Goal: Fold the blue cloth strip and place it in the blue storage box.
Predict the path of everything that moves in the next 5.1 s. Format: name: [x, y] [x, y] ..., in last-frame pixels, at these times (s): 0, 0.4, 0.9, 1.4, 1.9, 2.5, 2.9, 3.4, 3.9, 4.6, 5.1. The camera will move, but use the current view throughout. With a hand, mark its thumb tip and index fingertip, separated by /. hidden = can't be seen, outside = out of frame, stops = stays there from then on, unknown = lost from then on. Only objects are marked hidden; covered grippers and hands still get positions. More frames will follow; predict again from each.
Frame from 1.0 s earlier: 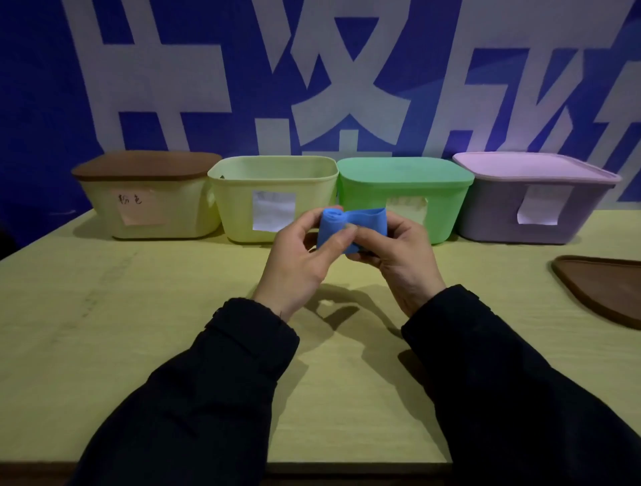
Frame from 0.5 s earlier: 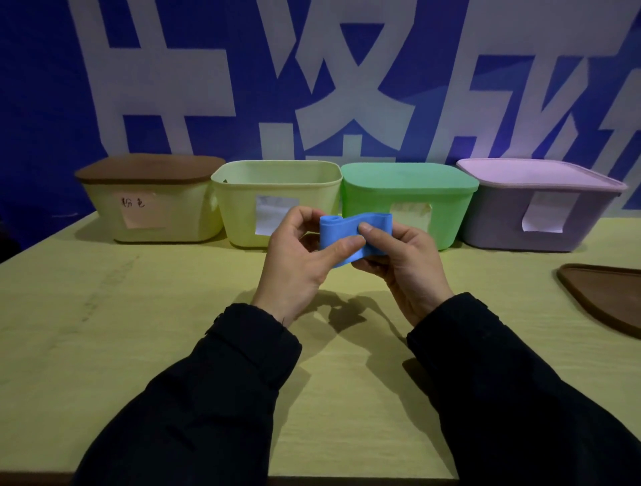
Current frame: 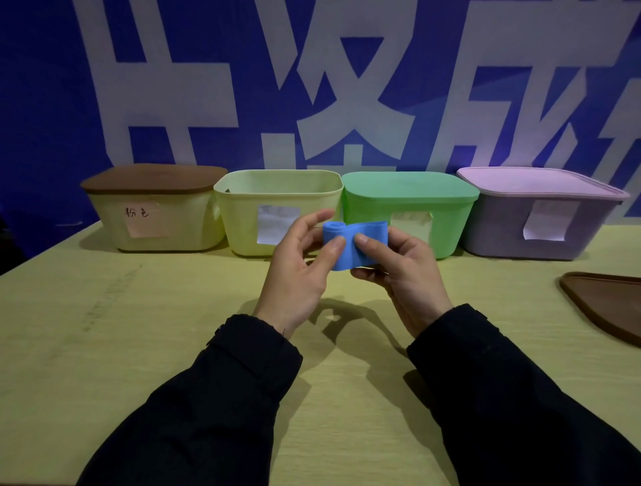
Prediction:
blue cloth strip: [355, 243] [348, 248] [352, 250] [350, 254] [345, 253] [353, 243] [350, 245] [351, 244] [342, 247] [344, 246] [327, 224]
left hand: [344, 238]/[339, 216] [351, 246]/[332, 232] [346, 250]/[352, 232] [348, 258]/[340, 246] [345, 257]/[333, 238] [352, 248]/[340, 223] [351, 243]/[337, 228] [342, 246]/[352, 227] [339, 247]/[345, 235] [340, 245]/[339, 233] [318, 228]/[309, 213]
right hand: [360, 241]/[352, 236] [356, 245]/[349, 242] [362, 244]/[354, 242] [357, 250]/[351, 249] [356, 249]/[350, 249] [362, 240]/[355, 241] [361, 245]/[354, 245] [358, 247]/[363, 248] [343, 260]/[353, 244] [355, 251]/[356, 240] [334, 229]/[346, 236]

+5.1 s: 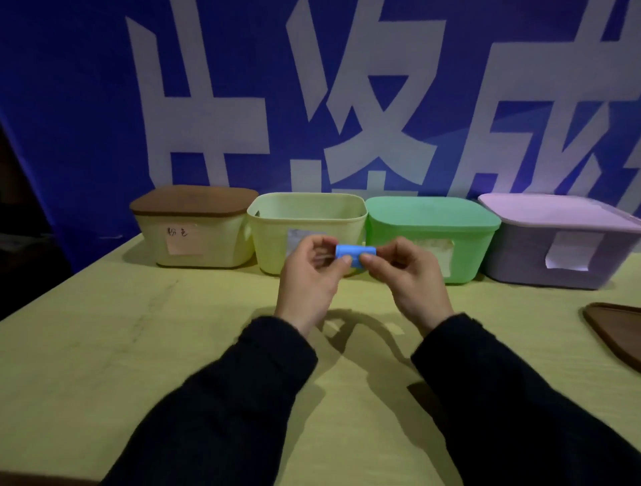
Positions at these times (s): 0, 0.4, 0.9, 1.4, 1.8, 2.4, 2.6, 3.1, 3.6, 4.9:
blue cloth strip: [355, 253] [316, 208] [320, 216] hidden hidden hidden hidden hidden hidden hidden
brown plastic lid: [624, 331] [624, 331] [624, 331] [624, 331] [624, 331] outside outside [473, 266] [291, 184] [291, 195]
left hand: [346, 258]/[339, 243] [308, 212]/[300, 203] [307, 211]/[311, 211] [346, 230]/[350, 233] [440, 260]/[442, 265] [515, 329]/[511, 331] [477, 344]/[465, 327] [360, 286]/[366, 275] [246, 203]/[242, 183] [276, 209]/[268, 219]
right hand: [361, 259]/[372, 265] [328, 206]/[332, 209] [331, 211]/[333, 210] [355, 231]/[357, 236] [448, 268]/[442, 275] [590, 368]/[574, 360] [539, 293]/[530, 285] [560, 176]/[563, 147] [377, 201]/[369, 200] [315, 205]/[332, 203]

